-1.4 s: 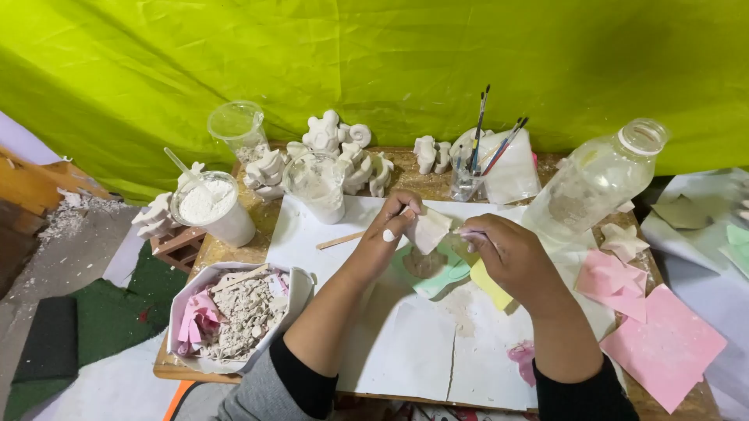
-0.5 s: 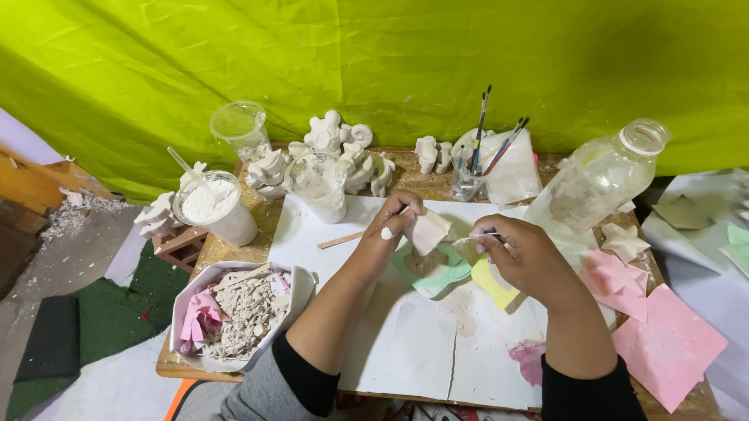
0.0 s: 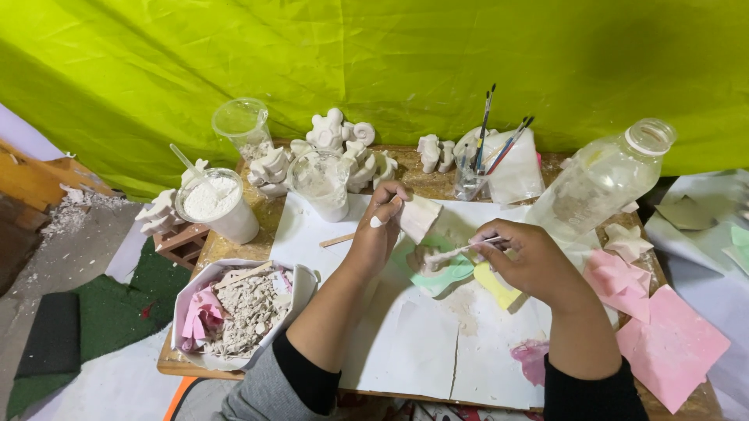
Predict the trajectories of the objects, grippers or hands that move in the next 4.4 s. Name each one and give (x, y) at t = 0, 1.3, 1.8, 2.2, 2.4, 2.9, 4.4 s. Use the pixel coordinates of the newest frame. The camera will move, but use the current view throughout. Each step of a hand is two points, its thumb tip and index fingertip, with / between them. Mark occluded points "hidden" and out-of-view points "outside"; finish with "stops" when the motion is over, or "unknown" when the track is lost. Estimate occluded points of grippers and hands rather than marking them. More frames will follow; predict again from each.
small plaster-coated cup: (419, 218) (406, 209) (406, 209) (406, 209) (406, 210) (405, 210) (426, 232)
plaster-coated stirring stick: (461, 250) (444, 250) (452, 244) (442, 248) (445, 247) (444, 245) (433, 247)
left hand: (398, 203)/(404, 198) (389, 192)/(392, 186) (387, 193)/(392, 188) (384, 192)/(391, 188) (381, 191)/(390, 187) (382, 192)/(391, 187) (416, 210)/(425, 206)
right hand: (479, 247)/(469, 248) (453, 245)/(447, 241) (462, 238)/(455, 235) (450, 244)/(443, 241) (457, 242)/(449, 239) (451, 243)/(444, 240) (455, 255)/(437, 258)

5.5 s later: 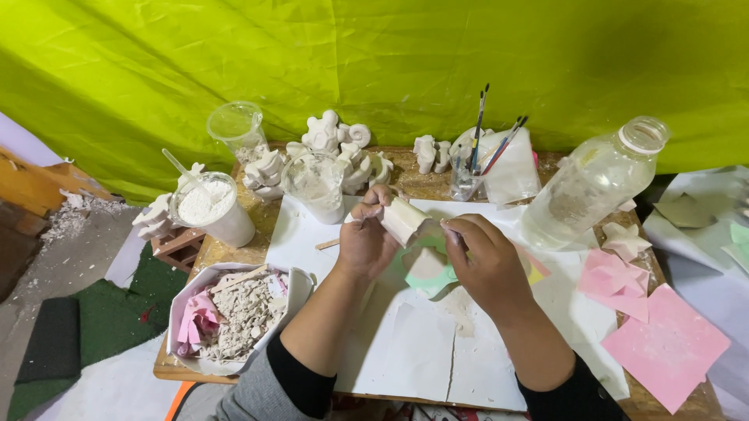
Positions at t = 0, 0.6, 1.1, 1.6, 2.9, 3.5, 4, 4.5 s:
small plaster-coated cup: (405, 221) (400, 222) (399, 215) (401, 213) (425, 225) (431, 236) (427, 242) (422, 249)
plaster-coated stirring stick: (441, 225) (422, 246) (429, 237) (423, 249) (466, 239) stops
left hand: (379, 209)/(382, 202) (379, 206)/(382, 198) (377, 204)/(376, 195) (377, 203)/(374, 199) (397, 207)/(404, 202) (414, 214)/(420, 211) (416, 215)/(422, 217) (412, 218)/(417, 218)
right hand: (449, 229)/(445, 226) (435, 253)/(427, 253) (444, 245)/(436, 241) (430, 252)/(425, 254) (458, 245)/(456, 237) (455, 240)/(455, 236) (459, 241)/(457, 239) (467, 236)/(467, 236)

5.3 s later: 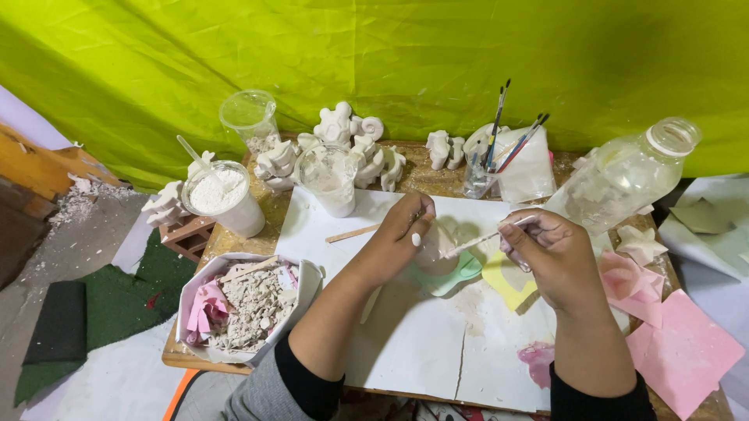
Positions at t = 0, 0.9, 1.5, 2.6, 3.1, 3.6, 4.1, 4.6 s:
small plaster-coated cup: (435, 244) (436, 237) (431, 230) (426, 226) (424, 223) (423, 219) (419, 217) (419, 238)
plaster-coated stirring stick: (487, 236) (480, 236) (470, 270) (475, 243) (467, 243) (469, 242) (496, 224) (479, 240)
left hand: (425, 213)/(432, 217) (423, 214)/(435, 212) (415, 208)/(427, 206) (406, 204)/(415, 200) (403, 201)/(410, 198) (403, 198)/(410, 195) (405, 195)/(415, 195) (427, 220)/(438, 236)
right hand: (506, 226)/(501, 229) (492, 235)/(478, 233) (483, 259)/(466, 270) (488, 238)/(472, 241) (479, 239)/(461, 244) (482, 236)/(464, 241) (523, 222)/(510, 222) (510, 225)/(496, 230)

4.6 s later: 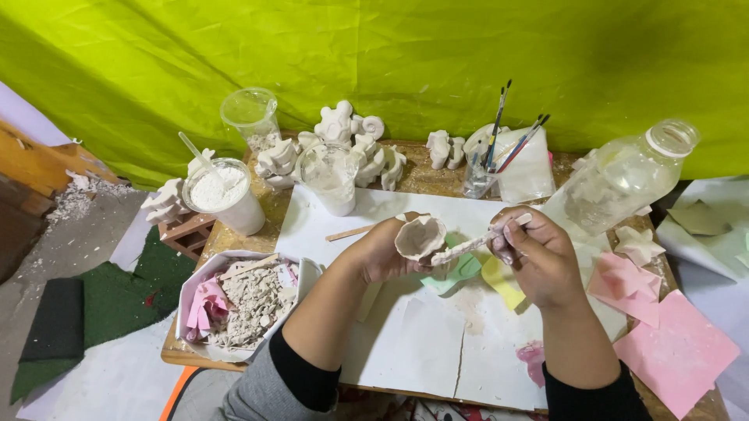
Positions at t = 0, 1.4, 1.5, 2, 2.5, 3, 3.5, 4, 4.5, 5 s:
small plaster-coated cup: (420, 239) (440, 242) (443, 245) (438, 241) (437, 232) (423, 218) (407, 196) (408, 204) (409, 213) (412, 210)
plaster-coated stirring stick: (480, 241) (487, 224) (490, 226) (491, 239) (471, 239) (439, 222) (447, 186) (440, 193) (433, 216) (443, 197)
left hand: (428, 221)/(439, 236) (429, 216)/(438, 220) (434, 220)/(443, 224) (425, 211)/(437, 212) (428, 204)/(446, 208) (406, 187)/(431, 212) (423, 218)/(412, 190) (416, 229)/(398, 198) (404, 229)/(401, 206) (398, 221)/(401, 199)
right hand: (511, 226)/(496, 231) (517, 219)/(503, 220) (518, 222)/(504, 224) (513, 236)/(497, 241) (474, 242)/(462, 217) (451, 243)/(459, 206) (472, 252)/(462, 240) (469, 249)/(464, 246) (468, 252)/(462, 244) (470, 255)/(465, 245)

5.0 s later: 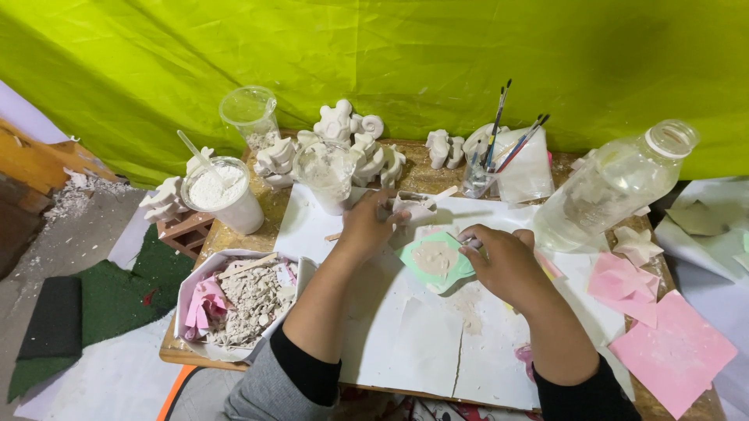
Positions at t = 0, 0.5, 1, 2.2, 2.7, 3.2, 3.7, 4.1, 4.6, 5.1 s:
small white paper square: (427, 329) (427, 329) (427, 329) (427, 329) (427, 329) (427, 329) (427, 329) (427, 329) (427, 329) (422, 354)
left hand: (397, 219)/(399, 197) (393, 236)/(384, 230) (405, 248)/(400, 259) (400, 254)/(399, 265) (408, 253)/(405, 264) (407, 253)/(404, 266) (404, 260)/(399, 271) (414, 247)/(390, 259) (416, 239)/(400, 255) (420, 250)/(405, 262)
right hand: (468, 254)/(463, 244) (469, 258)/(463, 244) (474, 245)/(467, 231) (469, 246)/(473, 237) (474, 246)/(482, 233) (475, 242)/(486, 229) (470, 247)/(477, 234) (429, 317)/(425, 319) (425, 400)/(422, 353) (404, 391)/(412, 349)

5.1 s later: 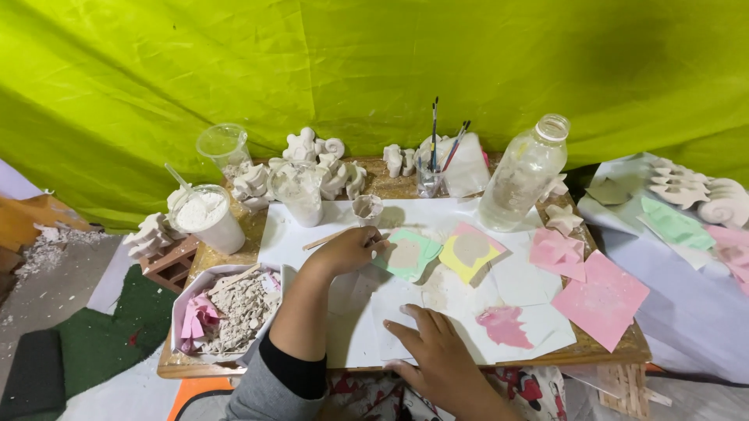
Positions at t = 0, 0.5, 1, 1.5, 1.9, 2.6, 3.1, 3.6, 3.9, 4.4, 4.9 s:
small white paper square: (400, 334) (397, 334) (527, 281) (494, 238) (500, 214) (467, 267) (466, 244) (495, 231) (501, 230) (501, 228) (486, 243)
left hand: (386, 243)/(375, 255) (388, 246)/(379, 259) (380, 245)/(371, 261) (382, 232)/(373, 242) (386, 226)/(375, 236) (382, 235)/(379, 248) (382, 237)/(378, 251) (362, 252)/(367, 256) (358, 252)/(360, 256) (358, 247)/(356, 258) (352, 258)/(356, 257)
right hand: (386, 364)/(389, 325) (428, 353)/(407, 332) (547, 288)/(555, 284) (534, 241)/(549, 240) (523, 243)/(532, 247) (505, 263)/(514, 260) (502, 268)/(511, 266) (514, 246)/(525, 249) (520, 244)/(532, 249) (520, 241)/(530, 240) (521, 245)/(533, 248)

